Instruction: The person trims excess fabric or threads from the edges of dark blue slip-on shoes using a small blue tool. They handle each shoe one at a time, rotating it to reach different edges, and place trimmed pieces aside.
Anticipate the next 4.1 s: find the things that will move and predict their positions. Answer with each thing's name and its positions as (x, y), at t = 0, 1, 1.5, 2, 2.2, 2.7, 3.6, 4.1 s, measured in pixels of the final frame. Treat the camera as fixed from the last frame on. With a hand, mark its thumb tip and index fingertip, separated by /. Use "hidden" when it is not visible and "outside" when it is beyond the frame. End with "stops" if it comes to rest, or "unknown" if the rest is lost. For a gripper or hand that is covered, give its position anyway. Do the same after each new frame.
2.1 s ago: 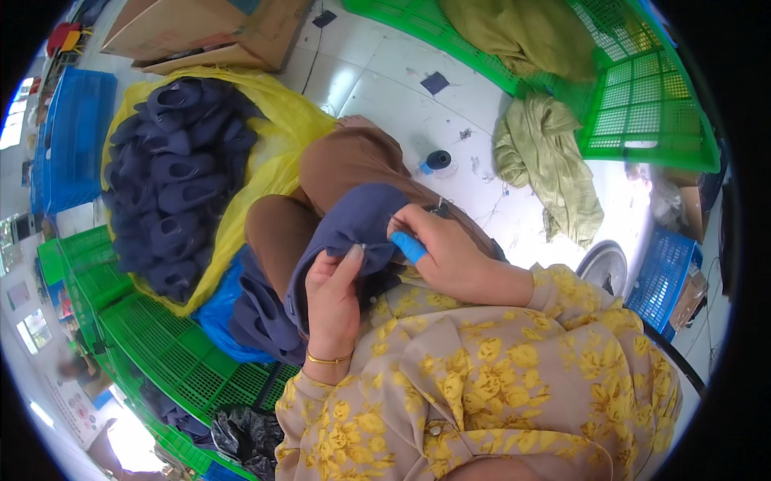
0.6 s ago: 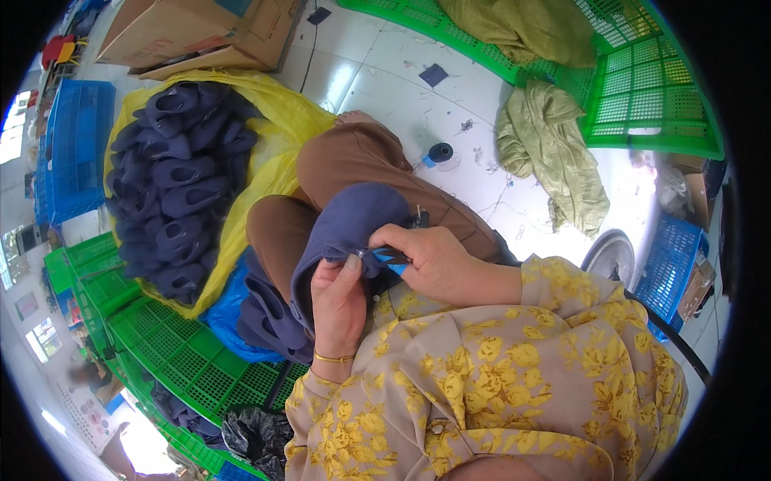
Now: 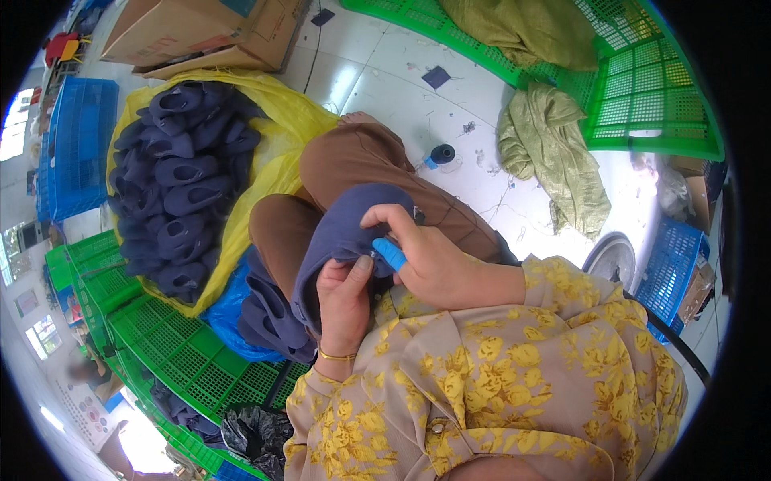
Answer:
dark blue slip-on shoe with bow: (341, 234) (343, 252) (344, 248) (344, 245) (345, 246) (344, 244) (341, 243) (337, 242)
small black thread snips: (412, 228) (441, 222) (455, 218) (427, 239) (425, 242) (426, 258) (418, 232) (413, 227)
left hand: (365, 261)/(364, 241) (369, 264)/(371, 249) (370, 265)/(377, 245) (368, 267)/(376, 246) (371, 266)/(377, 246) (378, 264)/(374, 252) (372, 260)/(375, 256) (376, 251)/(378, 246)

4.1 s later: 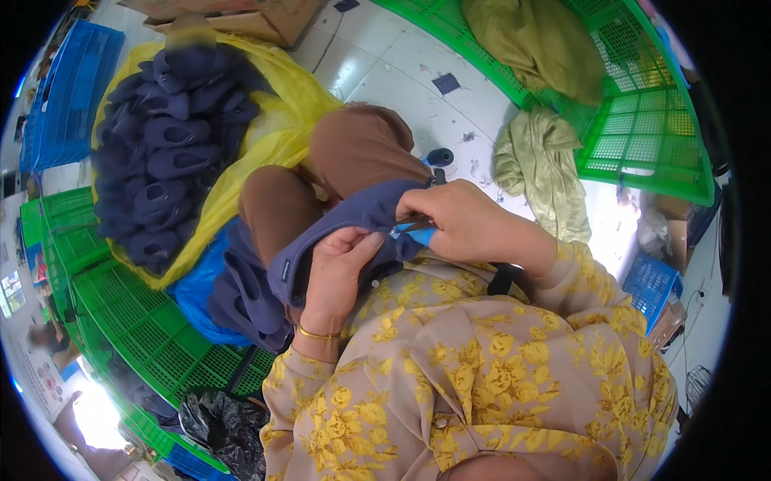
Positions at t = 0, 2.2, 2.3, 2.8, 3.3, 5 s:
dark blue slip-on shoe with bow: (341, 221) (290, 241) (283, 246) (289, 243) (295, 243) (301, 236)
small black thread snips: (422, 216) hidden hidden hidden (355, 205) (353, 277)
left hand: (380, 236)/(383, 231) (318, 299)/(314, 283) (316, 298)/(305, 280) (317, 305)/(307, 297) (320, 312)/(314, 298) (319, 312)/(316, 299)

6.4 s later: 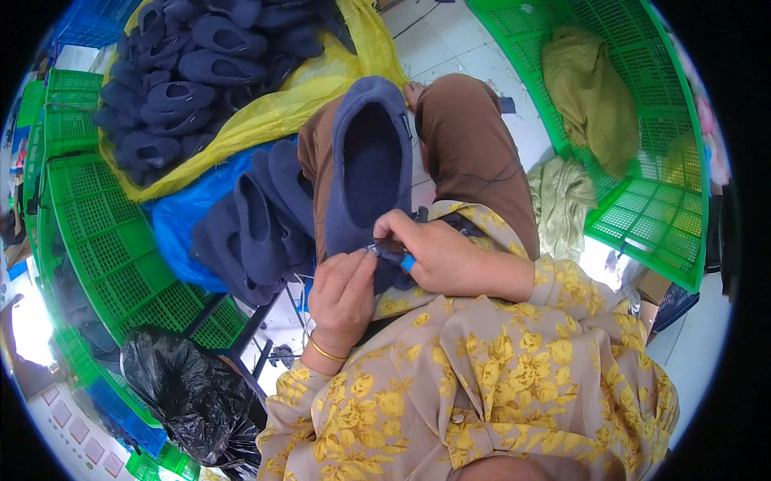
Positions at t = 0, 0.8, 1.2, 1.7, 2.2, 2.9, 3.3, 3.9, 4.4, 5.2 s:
small black thread snips: (400, 240) (382, 231) (412, 227) (423, 227) (410, 230) (406, 230) (405, 233) (384, 238) (386, 236) (417, 248)
right hand: (402, 252)/(385, 233) (392, 252)/(377, 239) (392, 258)/(370, 253) (411, 246)/(404, 239) (406, 244)/(399, 237) (411, 243)/(396, 233) (421, 244)/(395, 233) (388, 241)/(375, 225) (376, 246)/(364, 238) (419, 261)/(404, 255)

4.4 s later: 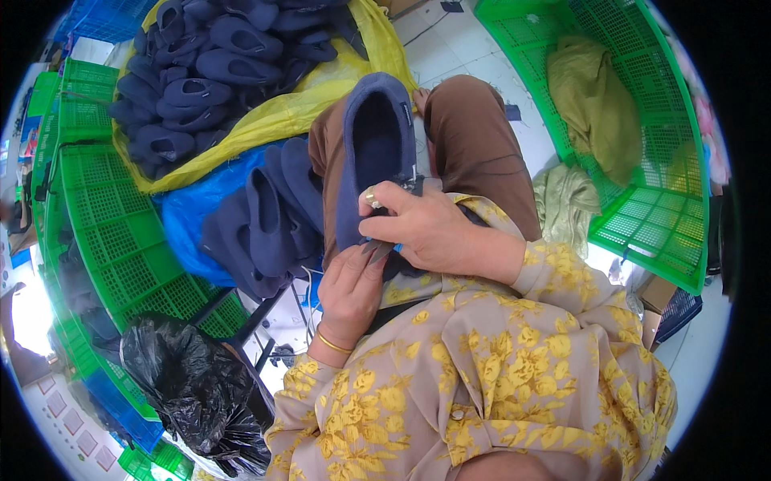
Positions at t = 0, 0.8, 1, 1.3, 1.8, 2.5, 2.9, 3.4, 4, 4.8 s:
dark blue slip-on shoe with bow: (375, 166) (378, 173) (378, 173) (374, 172) (375, 173) (377, 171) (374, 174) (372, 163) (388, 150) (438, 183)
small black thread snips: (393, 224) (423, 238) (420, 238) (398, 245) (408, 242) (409, 235) hidden hidden hidden hidden
left hand: (374, 263)/(382, 250) (374, 262)/(379, 254) (374, 263)/(379, 256) (375, 262)/(378, 255) (368, 261)/(374, 250) (366, 257)/(370, 244) (365, 251)/(372, 240) (360, 242)/(361, 231) (367, 245)/(375, 237) (426, 201)/(410, 196)
right hand: (383, 233)/(372, 225) (424, 251)/(410, 244) (423, 250)/(416, 245) (406, 255)/(400, 247) (417, 256)/(410, 240) (408, 250)/(397, 232) (388, 239)/(366, 222) (367, 229)/(362, 222) (356, 222)/(333, 206) (466, 172)/(463, 167)

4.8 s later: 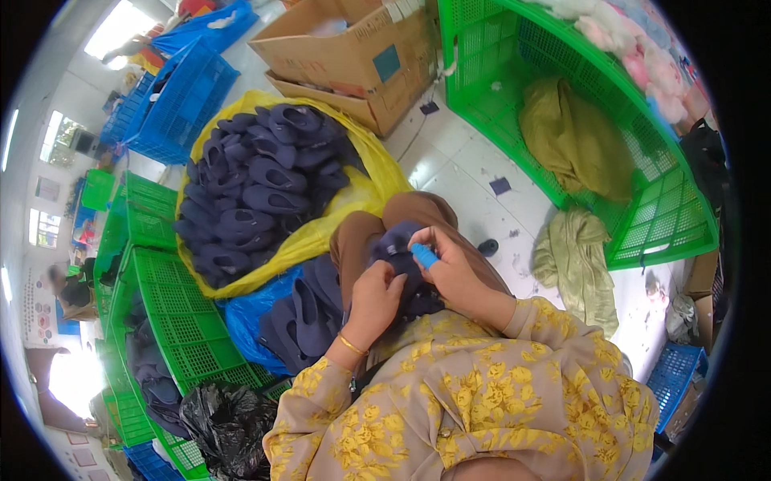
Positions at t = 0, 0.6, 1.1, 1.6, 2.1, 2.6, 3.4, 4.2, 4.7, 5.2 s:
dark blue slip-on shoe with bow: (404, 265) (388, 282) (391, 281) (391, 276) (397, 275) (403, 274) (404, 273) (410, 268) (404, 273) (403, 274)
small black thread snips: hidden (451, 252) (451, 255) (454, 258) hidden hidden (456, 220) (506, 231) (438, 250) (437, 254)
left hand: (402, 279)/(391, 278) (359, 240)/(356, 241) (339, 219)/(342, 221) (304, 236)/(307, 243) (376, 240)/(374, 246) (394, 237)/(394, 241) (391, 237)/(392, 242) (408, 247)/(401, 240) (395, 242)/(399, 243) (394, 243)/(399, 245)
right hand: (416, 252)/(413, 249) (434, 260)/(431, 258) (433, 265)/(431, 263) (436, 266)/(436, 265) (590, 258)/(591, 261) (543, 250)/(539, 233) (435, 219)/(458, 232) (482, 241)/(480, 232) (429, 258)/(431, 259) (431, 261)/(420, 256)

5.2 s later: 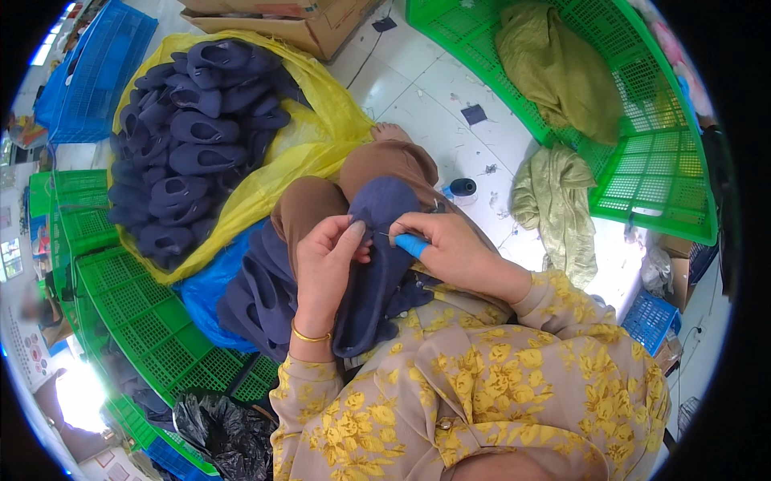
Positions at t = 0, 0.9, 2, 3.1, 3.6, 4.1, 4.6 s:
dark blue slip-on shoe with bow: (375, 265) (377, 267) (377, 268) (388, 250) (399, 253) (394, 258) (386, 264)
small black thread snips: (418, 232) (415, 230) (394, 228) hidden hidden hidden (423, 224)
left hand: (358, 224)/(365, 222) (366, 227)/(375, 224) (371, 229)/(378, 228) (372, 215)/(374, 220) (389, 217)/(379, 221) (386, 241)/(384, 235) (377, 249)/(379, 250)
right hand: (411, 243)/(395, 236) (413, 243)/(394, 233) (388, 242)/(384, 218) unknown

